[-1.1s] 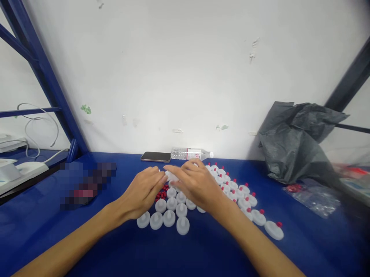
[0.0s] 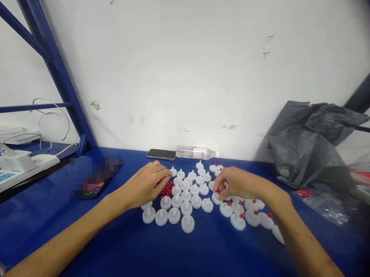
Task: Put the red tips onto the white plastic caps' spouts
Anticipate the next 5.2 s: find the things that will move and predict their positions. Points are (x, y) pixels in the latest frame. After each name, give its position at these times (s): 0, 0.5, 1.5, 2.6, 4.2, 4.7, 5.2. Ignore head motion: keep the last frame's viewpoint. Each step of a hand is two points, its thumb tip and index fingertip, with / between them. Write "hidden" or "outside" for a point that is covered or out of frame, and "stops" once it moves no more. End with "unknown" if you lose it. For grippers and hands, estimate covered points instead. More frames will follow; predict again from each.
white plastic spout cap: (217, 198) (203, 171) (204, 159) (207, 177) hidden (207, 177) (207, 177)
white plastic spout cap: (227, 194) (227, 194) (227, 194) (227, 194) hidden (226, 194) (212, 169)
small red tip: (220, 192) (197, 171) hidden hidden hidden hidden hidden
small red tip: hidden hidden hidden hidden hidden (228, 187) (210, 165)
left hand: (166, 176)/(170, 181) (171, 179)/(176, 179) (159, 167)/(147, 184) (164, 179)/(169, 182) (169, 185)/(175, 187) (168, 182)/(178, 185) (164, 175)/(174, 176)
right hand: (218, 199)/(218, 197) (198, 172)/(196, 173) (202, 159)/(195, 159) (207, 172)/(205, 180) (205, 173)/(194, 174) (224, 194)/(223, 188) (206, 171)/(204, 172)

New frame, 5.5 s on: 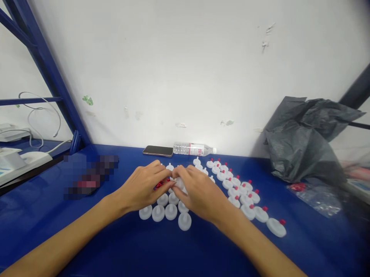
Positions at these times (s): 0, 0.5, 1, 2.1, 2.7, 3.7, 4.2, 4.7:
white plastic spout cap: (180, 185) (177, 178) (175, 170) hidden (198, 163) (189, 163) stops
white plastic spout cap: hidden hidden hidden hidden hidden hidden (217, 171) (208, 160)
left hand: (170, 178)/(171, 181) (168, 172)/(162, 186) (173, 160)/(158, 183) (161, 165)/(152, 185) (162, 173)/(162, 176) (166, 173)/(164, 180) (165, 173)/(162, 181) (163, 171)/(170, 174)
right hand: (174, 184)/(169, 179) (168, 182)/(170, 173) (171, 170)/(167, 166) (207, 148)/(198, 147) (198, 162)/(197, 164) (209, 157)/(201, 157) (219, 169)/(217, 169) (206, 160)/(202, 159)

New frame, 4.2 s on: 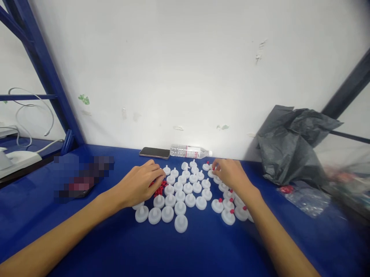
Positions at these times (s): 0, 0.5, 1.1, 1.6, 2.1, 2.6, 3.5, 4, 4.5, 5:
white plastic spout cap: (212, 173) (204, 163) (193, 164) (212, 152) (197, 166) (200, 177) stops
white plastic spout cap: hidden hidden hidden hidden hidden hidden (215, 167) (190, 175) (210, 155) hidden
left hand: (161, 175)/(158, 183) (159, 173)/(166, 176) (186, 158)/(183, 167) (170, 148)/(158, 163) (161, 179)/(157, 183) (162, 179)/(159, 183) (169, 170)/(168, 173) (177, 172)/(179, 172) (175, 159)/(164, 171) (159, 178)/(158, 183)
right hand: (214, 171)/(212, 171) (202, 162)/(198, 161) (187, 166)/(183, 154) (205, 156)/(201, 150) (195, 166)/(194, 168) (200, 170)/(199, 174) (215, 166)/(215, 169) (185, 176)/(184, 173) (206, 157)/(203, 155) (209, 168)/(207, 170)

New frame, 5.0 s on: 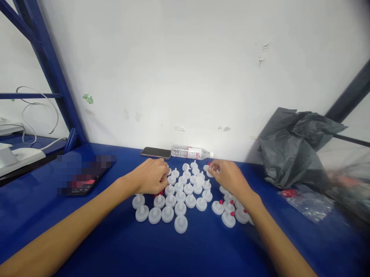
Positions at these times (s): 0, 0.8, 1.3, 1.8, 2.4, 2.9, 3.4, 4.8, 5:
white plastic spout cap: (207, 168) (200, 164) (185, 174) (185, 173) (187, 167) (213, 163) (199, 188) (197, 191) (197, 191)
small red tip: (209, 163) (192, 167) (178, 171) hidden hidden hidden hidden hidden hidden
left hand: (159, 178)/(158, 182) (175, 173)/(173, 178) (178, 172)/(174, 174) (179, 170)/(177, 174) (180, 162)/(166, 175) (163, 178)/(160, 180) (161, 180)/(160, 182) (166, 177)/(162, 183) (167, 177)/(162, 184)
right hand: (209, 169)/(208, 171) (197, 167)/(191, 165) (186, 178)/(176, 172) (182, 178)/(174, 167) (190, 169)/(181, 161) (208, 160)/(209, 163) (195, 185)/(201, 189) (223, 165)/(222, 168) (219, 170)/(221, 173)

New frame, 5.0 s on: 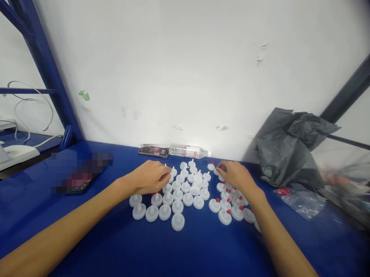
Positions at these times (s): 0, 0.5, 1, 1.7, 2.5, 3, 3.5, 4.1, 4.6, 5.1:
white plastic spout cap: (218, 172) (207, 167) (187, 174) (233, 152) hidden hidden hidden hidden hidden hidden
white plastic spout cap: (211, 166) (211, 166) (211, 166) (211, 166) (211, 166) (217, 162) (184, 176) (208, 156) (212, 168) (208, 172)
small red tip: (220, 166) (201, 161) (177, 173) hidden hidden hidden hidden hidden hidden hidden
left hand: (165, 176)/(160, 182) (174, 170)/(171, 173) (179, 172)/(174, 176) (169, 168)/(160, 179) (162, 179)/(156, 188) (166, 177)/(161, 184) (177, 174)/(174, 176) (174, 157)/(162, 172) (160, 177)/(156, 181) (159, 177)/(157, 181)
right hand: (216, 169)/(218, 172) (200, 163)/(200, 163) (179, 178)/(176, 169) (228, 150)/(225, 151) (208, 162)/(204, 162) (214, 158)/(209, 157) (181, 178)/(173, 171) (207, 159)/(200, 154) (211, 165)/(211, 168) (223, 172)/(225, 177)

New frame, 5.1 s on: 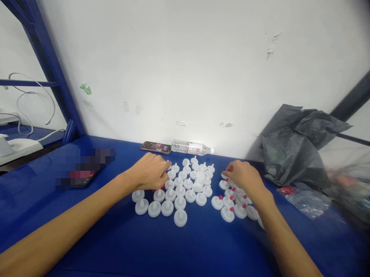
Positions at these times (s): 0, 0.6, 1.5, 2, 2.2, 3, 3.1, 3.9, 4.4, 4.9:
white plastic spout cap: (225, 175) (193, 172) (185, 164) (225, 160) (218, 170) (218, 178) (218, 178) (218, 178) (218, 178) hidden
white plastic spout cap: (224, 185) (224, 185) (224, 185) (224, 185) (224, 185) (223, 170) (220, 165) (187, 173) (217, 156) (219, 181)
small red tip: (228, 170) (184, 172) hidden hidden hidden hidden hidden hidden hidden hidden
left hand: (161, 173)/(160, 177) (179, 172)/(177, 170) (181, 162)/(170, 173) (163, 175)/(158, 179) (159, 178)/(156, 183) (165, 170)/(161, 177) (167, 168)/(163, 175) (182, 171)/(171, 178) (167, 165)/(159, 173) (159, 174)/(156, 181)
right hand: (226, 170)/(228, 174) (188, 170)/(181, 170) (184, 164)/(177, 161) (223, 154)/(223, 157) (215, 164)/(216, 168) (223, 167)/(224, 170) (221, 161)/(219, 164) (181, 175)/(182, 171) (213, 154)/(213, 155) (217, 177)/(218, 179)

